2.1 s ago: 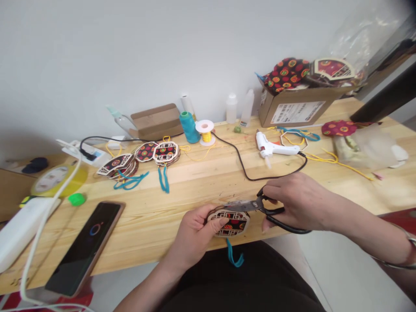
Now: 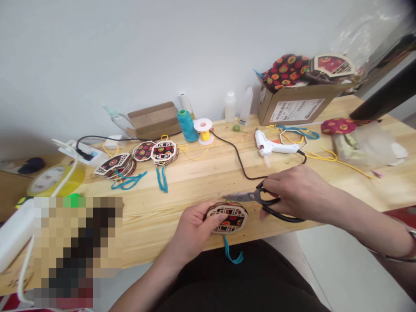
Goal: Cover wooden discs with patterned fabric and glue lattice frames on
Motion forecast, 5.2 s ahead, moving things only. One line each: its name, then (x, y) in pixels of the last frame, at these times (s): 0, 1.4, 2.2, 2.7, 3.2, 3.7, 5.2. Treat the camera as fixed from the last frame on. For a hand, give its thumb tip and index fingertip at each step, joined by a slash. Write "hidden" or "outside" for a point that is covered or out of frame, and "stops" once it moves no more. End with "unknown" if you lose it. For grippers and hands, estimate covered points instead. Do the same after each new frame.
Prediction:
octagonal lattice ornament with teal loop: (228, 218) (220, 209) (199, 191) (209, 199) (216, 210) (218, 209) (223, 206)
black scissors: (266, 200) (236, 185) (314, 178) (327, 164) (333, 170) stops
left hand: (227, 214)/(230, 208) (218, 200)/(220, 195) (199, 183)/(198, 177) (211, 190)/(211, 184) (215, 200)/(219, 192) (217, 201)/(221, 192) (208, 206)/(212, 191)
right hand: (259, 205)/(275, 196) (231, 193)/(230, 201) (329, 191)/(320, 177) (330, 169)/(324, 163) (229, 198)/(226, 200) (230, 196)/(230, 202) (234, 191)/(235, 202)

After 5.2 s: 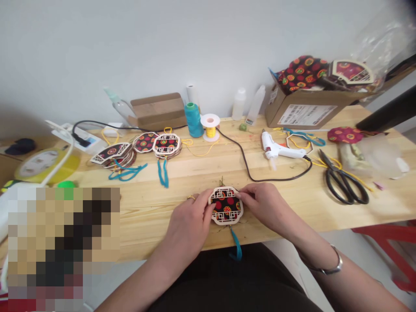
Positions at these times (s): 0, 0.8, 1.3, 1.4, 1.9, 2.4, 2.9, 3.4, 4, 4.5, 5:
left hand: (211, 204)/(216, 190) (219, 205)/(222, 196) (228, 215)/(232, 203) (227, 215)/(230, 204) (225, 216)/(228, 203) (224, 215)/(232, 198) (223, 215)/(232, 200) (225, 216)/(231, 199) (226, 215)/(230, 200) (215, 220)/(210, 184) (217, 218)/(213, 182)
right hand: (238, 192)/(238, 203) (239, 192)/(238, 198) (233, 210)/(226, 196) (233, 212)/(227, 195) (234, 211)/(227, 195) (231, 183)/(231, 188) (222, 184)/(227, 186) (226, 171)/(226, 177) (282, 176)/(270, 164) (259, 199)/(250, 186) (255, 202)/(247, 190)

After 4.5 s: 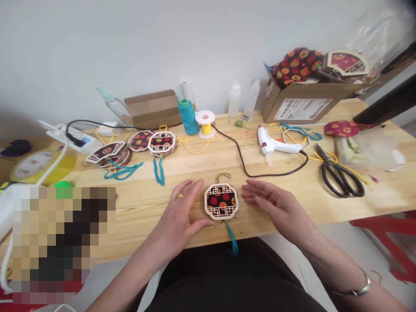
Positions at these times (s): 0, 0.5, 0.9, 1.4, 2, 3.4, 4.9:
left hand: (211, 216)/(205, 181) (213, 214)/(208, 179) (215, 213)/(209, 179) (216, 217)/(207, 179) (217, 215)/(215, 184) (217, 219)/(214, 186) (219, 218)/(215, 178)
right hand: (253, 195)/(245, 182) (249, 197)/(243, 186) (247, 199)/(241, 187) (245, 206)/(238, 183) (235, 210)/(225, 188) (234, 209)/(226, 189) (253, 204)/(243, 184)

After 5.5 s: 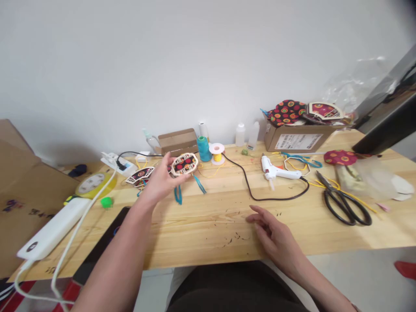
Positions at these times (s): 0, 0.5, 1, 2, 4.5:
left hand: (189, 174)/(174, 153) (185, 169)/(179, 153) (181, 173)/(180, 158) (233, 209)/(232, 218) (235, 203)/(237, 196)
right hand: (259, 224)/(251, 207) (259, 225)/(251, 209) (259, 224)/(251, 209) (253, 224)/(248, 228) unknown

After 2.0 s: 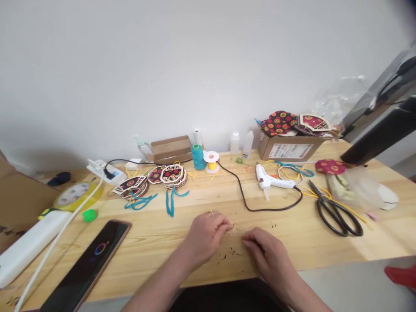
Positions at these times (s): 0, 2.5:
left hand: (228, 223)/(227, 232) (230, 216)/(233, 208)

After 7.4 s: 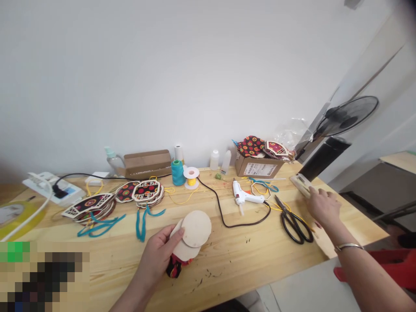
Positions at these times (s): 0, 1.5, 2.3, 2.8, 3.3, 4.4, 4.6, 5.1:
red patterned fabric circle: (183, 258) (185, 260) (185, 259) (186, 260) (187, 260) (169, 247) (160, 242) (194, 245)
black patterned fabric piece: (174, 269) (180, 268) (181, 269) (181, 270) (182, 269) (165, 264) (159, 262) (173, 276)
octagonal wooden ring frame: (260, 190) (216, 234) (217, 234) (218, 235) (218, 235) (213, 240) stops
yellow cord bundle: (286, 209) (286, 209) (277, 208) (290, 175) (256, 187) (259, 185) stops
left hand: (185, 227)/(188, 224) (189, 228)/(190, 226) (190, 230)/(190, 225) (191, 230)/(190, 226) (191, 231)/(190, 226) (165, 231)/(165, 221) (159, 231)/(159, 220) (175, 235)/(176, 224)
right hand: (305, 194)/(304, 189) (238, 194)/(237, 196) (278, 208)/(279, 209) (293, 172)/(291, 174) (265, 191)/(266, 188) (249, 202)/(245, 201) (233, 208)/(230, 204) (194, 235)/(195, 235)

